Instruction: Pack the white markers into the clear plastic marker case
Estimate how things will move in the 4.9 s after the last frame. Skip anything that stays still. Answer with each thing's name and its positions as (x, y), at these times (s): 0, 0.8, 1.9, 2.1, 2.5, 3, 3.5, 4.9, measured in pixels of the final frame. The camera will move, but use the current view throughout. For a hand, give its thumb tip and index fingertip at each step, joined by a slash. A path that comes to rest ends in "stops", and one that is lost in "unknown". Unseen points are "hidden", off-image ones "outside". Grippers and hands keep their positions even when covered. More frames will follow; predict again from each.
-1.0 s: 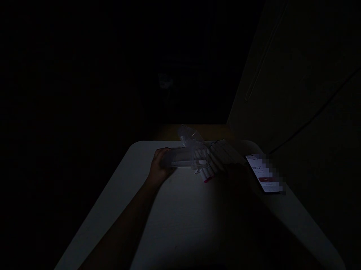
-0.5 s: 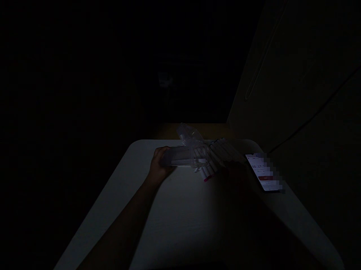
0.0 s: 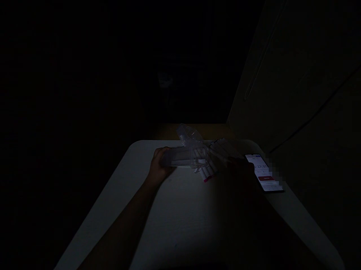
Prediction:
white marker with orange end: hidden (235, 144) (221, 161) (222, 162) (221, 163) (210, 164) (205, 164) (195, 164)

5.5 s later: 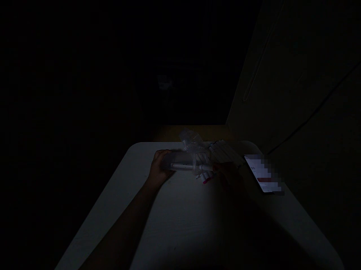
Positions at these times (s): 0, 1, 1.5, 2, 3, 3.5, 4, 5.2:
white marker with orange end: (193, 167) (187, 166) stops
white marker with blue end: hidden hidden hidden hidden (227, 156) (238, 158) (236, 158) (216, 169)
right hand: (218, 172)/(209, 168) (222, 169)/(217, 162) unknown

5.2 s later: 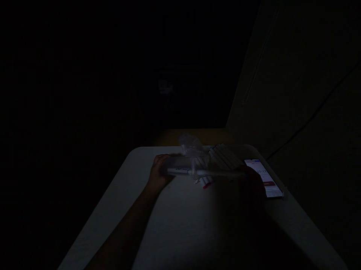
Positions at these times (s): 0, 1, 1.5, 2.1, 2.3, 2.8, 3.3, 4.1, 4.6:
white marker with blue end: (217, 173) (207, 173) (205, 173) (199, 173) (197, 173) (192, 173) (185, 172) stops
right hand: (240, 175)/(237, 167) (227, 177)/(223, 168) (226, 177)/(220, 169) (223, 179)/(216, 171) (223, 179)/(216, 170) (220, 182)/(212, 170) (222, 181)/(213, 170) (222, 177)/(214, 168) (222, 176)/(213, 169)

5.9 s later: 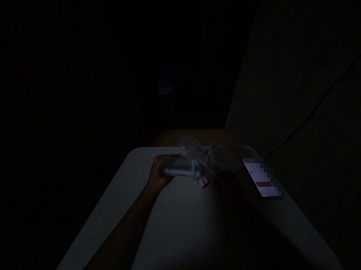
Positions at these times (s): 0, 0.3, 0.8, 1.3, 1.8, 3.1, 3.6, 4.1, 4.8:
white marker with purple end: hidden (211, 169) (220, 166) (231, 166) (222, 166) (207, 174) (199, 174) (196, 175) (195, 175)
right hand: (210, 179)/(211, 170) (214, 175)/(216, 168) (229, 167)/(228, 166) (246, 166)/(247, 158) (253, 171)/(251, 162) (231, 178)/(228, 171) (226, 180)/(221, 174) (221, 182)/(216, 173) (221, 182)/(215, 172)

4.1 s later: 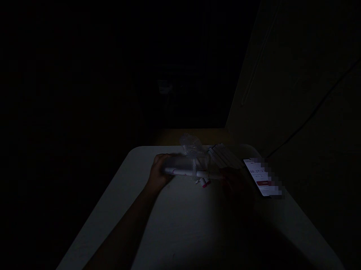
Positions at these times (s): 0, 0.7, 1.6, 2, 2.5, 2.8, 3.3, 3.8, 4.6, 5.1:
white marker with purple end: (197, 174) (195, 174) (189, 173) (186, 173) (185, 173) stops
right hand: (222, 181)/(217, 172) (222, 181)/(216, 171) (219, 181)/(209, 173) (221, 180)/(213, 172) (216, 183)/(206, 176) (213, 185)/(205, 177) (210, 187)/(201, 177) unknown

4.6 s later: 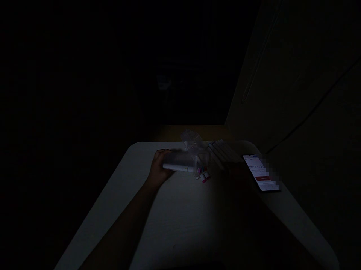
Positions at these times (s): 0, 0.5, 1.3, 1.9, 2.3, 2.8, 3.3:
white marker with green end: (217, 159) (216, 158) (234, 155) (222, 162) (212, 162) (204, 162) (201, 161)
right hand: (220, 169)/(222, 161) (222, 166)/(224, 160) (252, 155)/(253, 154) (238, 161)/(241, 155) (229, 164)/(229, 159) (223, 167)/(219, 159) (221, 167)/(215, 160)

